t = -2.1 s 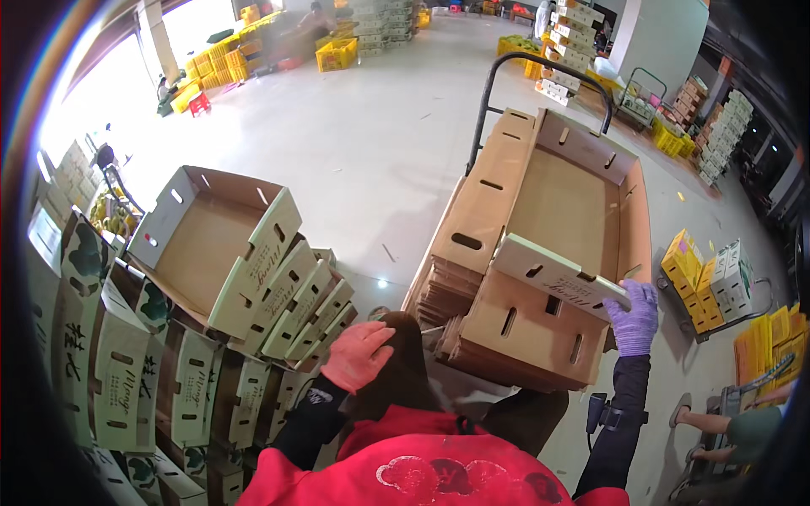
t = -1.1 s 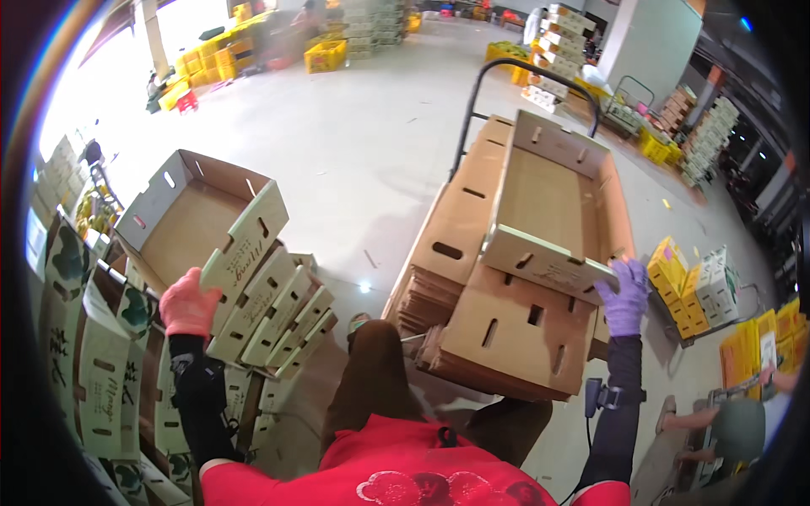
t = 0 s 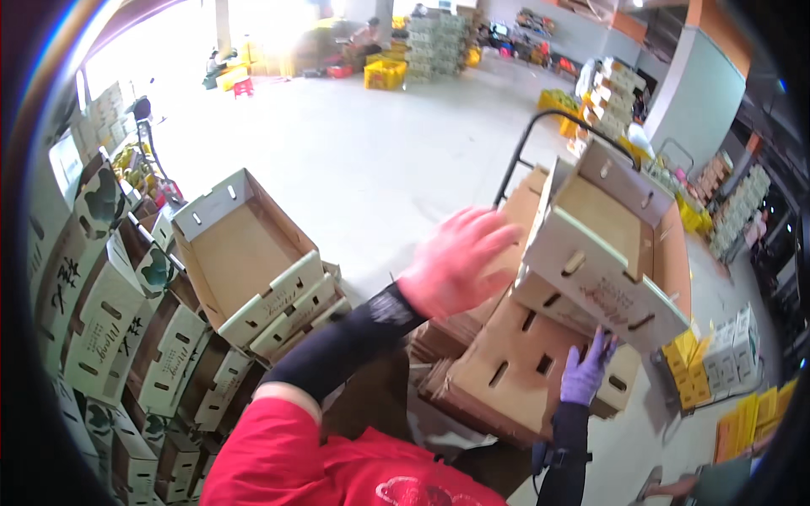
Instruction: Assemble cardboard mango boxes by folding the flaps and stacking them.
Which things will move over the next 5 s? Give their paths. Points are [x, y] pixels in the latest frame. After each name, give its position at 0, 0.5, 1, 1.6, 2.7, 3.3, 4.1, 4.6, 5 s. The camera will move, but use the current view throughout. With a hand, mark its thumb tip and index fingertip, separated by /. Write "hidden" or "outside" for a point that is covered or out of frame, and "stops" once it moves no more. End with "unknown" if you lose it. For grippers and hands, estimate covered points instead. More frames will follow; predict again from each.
cardboard mango box: [243, 256] [237, 248] [500, 154] [631, 177] [631, 177] [631, 177] [631, 177] hidden hidden
cardboard mango box: [294, 314] [294, 314] [294, 314] [294, 314] [341, 216] [360, 228] [361, 191] [368, 187] [393, 182]
cardboard mango box: [310, 329] [310, 329] [310, 329] [310, 329] [310, 329] [285, 292] [291, 300] [332, 238] [358, 228]
cardboard mango box: hidden hidden hidden hidden hidden [232, 313] [236, 309] [294, 257] [331, 253]
left hand: [507, 273]/[518, 230] [278, 299]/[268, 289] [447, 249]/[439, 219] [529, 175]/[541, 137] [339, 328]/[340, 323] [247, 334]/[245, 342] [279, 364]/[274, 367] [320, 297]/[316, 296] [330, 305]/[317, 297]
right hand: [575, 349]/[603, 327] [574, 344]/[599, 320] [567, 349]/[593, 326] [575, 347]/[597, 324] [411, 267]/[431, 251] [413, 258]/[414, 259] [406, 220]/[404, 226] [422, 220]/[416, 227] [450, 227]/[447, 231]

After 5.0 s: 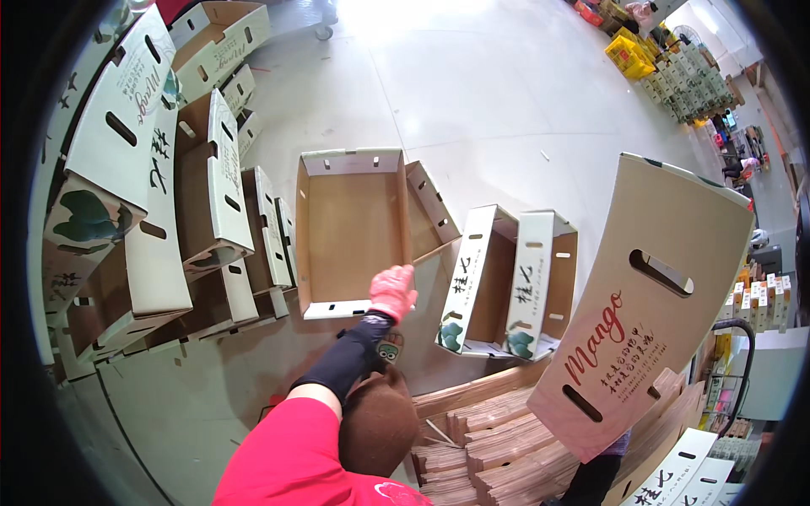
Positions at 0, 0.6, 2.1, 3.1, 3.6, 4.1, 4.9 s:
cardboard mango box: [639, 304] [633, 305] [513, 286] [422, 214] [362, 210] [376, 201] [362, 203]
cardboard mango box: [478, 281] [478, 281] [478, 281] [478, 281] [478, 281] [493, 278] [564, 199]
cardboard mango box: [352, 231] [402, 215] [373, 229] [338, 227] [386, 286] stops
cardboard mango box: [430, 211] [430, 211] [291, 240] [300, 235] hidden hidden hidden
left hand: [418, 297]/[411, 272] [436, 284]/[434, 280] [303, 291]/[295, 291] [326, 269]/[318, 267] [312, 319]/[316, 313] [283, 262]/[252, 233] [284, 259]/[255, 234]
right hand: [614, 401]/[606, 389] [622, 407]/[613, 405] [527, 354]/[523, 351] [427, 285]/[431, 290] [363, 287]/[365, 284] [449, 329]/[470, 319] [519, 290]/[534, 290]

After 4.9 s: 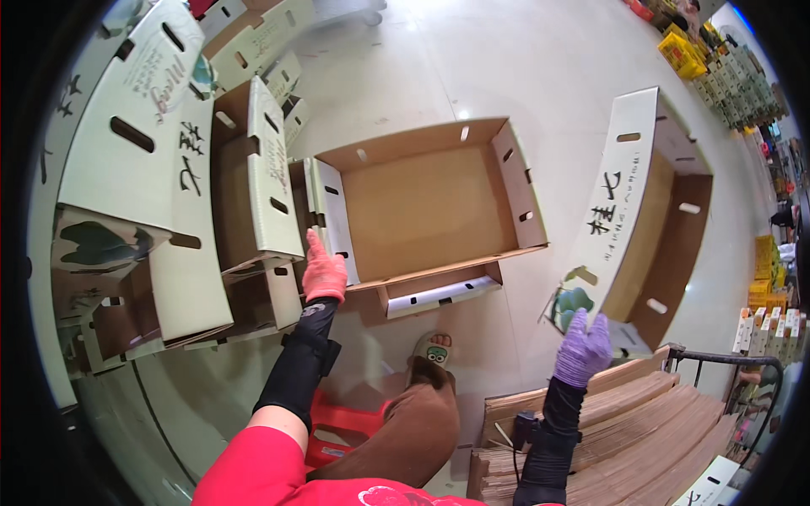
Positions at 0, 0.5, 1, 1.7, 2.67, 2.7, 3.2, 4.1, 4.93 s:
cardboard mango box: [424, 205] [518, 189] [518, 189] [518, 189] hidden hidden hidden hidden hidden
cardboard mango box: [620, 289] [620, 289] [620, 289] [604, 298] [441, 145] [445, 145] [466, 145] [431, 133] [447, 146]
cardboard mango box: [639, 221] [448, 194] [441, 206] [433, 227] [417, 326] [417, 326] [417, 326] [454, 269] [445, 270]
left hand: [335, 257]/[304, 230] [336, 258]/[326, 227] [306, 257]/[307, 245] [320, 266]/[310, 247] [322, 312]/[295, 284] [324, 316]/[301, 293] [386, 253]/[395, 200] [352, 254]/[342, 241] [362, 255]/[352, 241]
right hand: [582, 311]/[596, 312] [429, 321]/[431, 319] [523, 282]/[528, 266] [558, 328]/[565, 334] [602, 277]/[608, 271] [604, 272]/[609, 267] [603, 249]/[607, 242] [491, 258]/[524, 256] [520, 371]/[554, 357]

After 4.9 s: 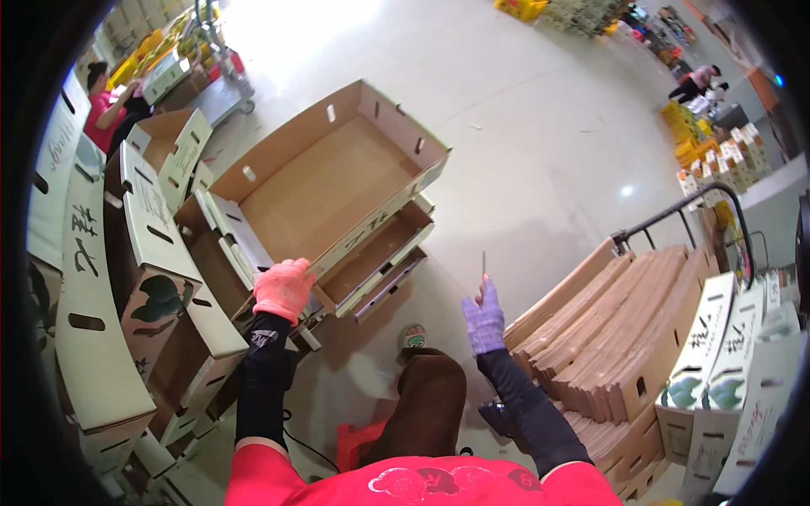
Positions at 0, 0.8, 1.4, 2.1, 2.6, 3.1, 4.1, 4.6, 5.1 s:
cardboard mango box: [769, 392] [764, 382] [767, 332] [289, 190] [308, 192] [311, 171] [283, 180] stops
cardboard mango box: [332, 183] [334, 213] [218, 258] stops
left hand: [312, 276]/[302, 270] [363, 281]/[370, 254] [611, 450]/[613, 428] [325, 252]/[318, 237] [249, 252]/[248, 233] [288, 256]/[282, 252] [266, 254]/[267, 242] [276, 262]/[279, 245] [270, 284]/[266, 263]

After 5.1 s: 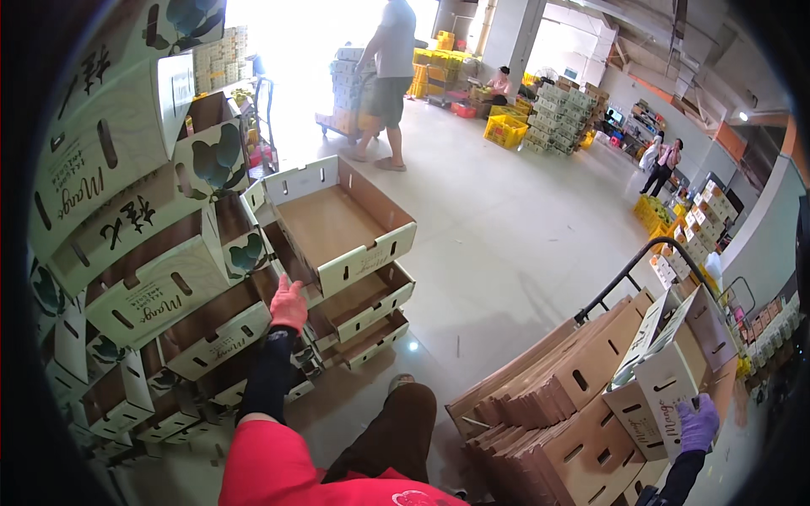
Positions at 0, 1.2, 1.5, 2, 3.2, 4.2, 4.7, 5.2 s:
cardboard mango box: [639, 386] [639, 386] [639, 386] [639, 386] [664, 366] [534, 176] [360, 149] [384, 151]
cardboard mango box: [683, 367] [551, 273] [529, 287] [522, 188] [327, 184] [345, 186] stops
flat die-cut cardboard box blank: [607, 411] [607, 411] [607, 411] [607, 411] [607, 411] [607, 411] [607, 411] [640, 376]
left hand: [298, 301]/[299, 286] [411, 316]/[418, 319] [409, 303]/[412, 301] [451, 275]/[452, 272] [316, 200]/[318, 175] [490, 247]/[480, 228] [354, 169]/[342, 146] [586, 330]/[579, 310]
right hand: [684, 407]/[695, 404] [629, 329]/[617, 339] [575, 342]/[573, 346] [553, 286]/[543, 286] [677, 391]/[702, 366] [637, 393]/[656, 375] [687, 422]/[702, 407] [670, 450]/[671, 458]

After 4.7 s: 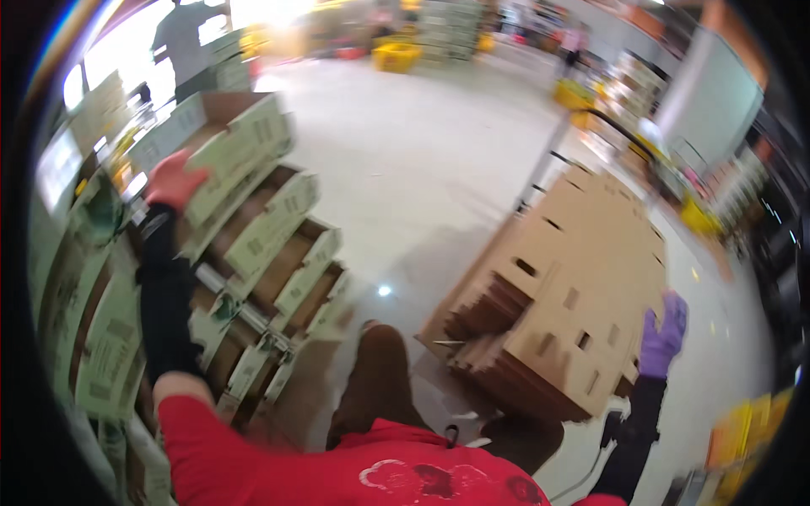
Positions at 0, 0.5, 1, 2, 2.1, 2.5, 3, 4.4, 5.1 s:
flat die-cut cardboard box blank: [589, 272] [600, 264] [604, 290] [603, 293] [603, 288] [607, 288] [618, 281] [594, 301] [567, 325]
left hand: [208, 171]/[195, 156] [502, 234]/[491, 214] [524, 263]/[507, 226] [594, 319]/[596, 303] [615, 331]/[622, 310] [623, 326]/[629, 322] [627, 335]/[632, 333] [560, 299]/[573, 284] [505, 330]/[532, 299]
right hand: [655, 312]/[669, 293] [656, 338]/[661, 346] [664, 364]/[674, 361] [629, 331]/[637, 333] [629, 333]/[636, 332] [554, 427]/[580, 387] [664, 363]/[676, 351] [616, 400]/[654, 362] [591, 419]/[610, 401]

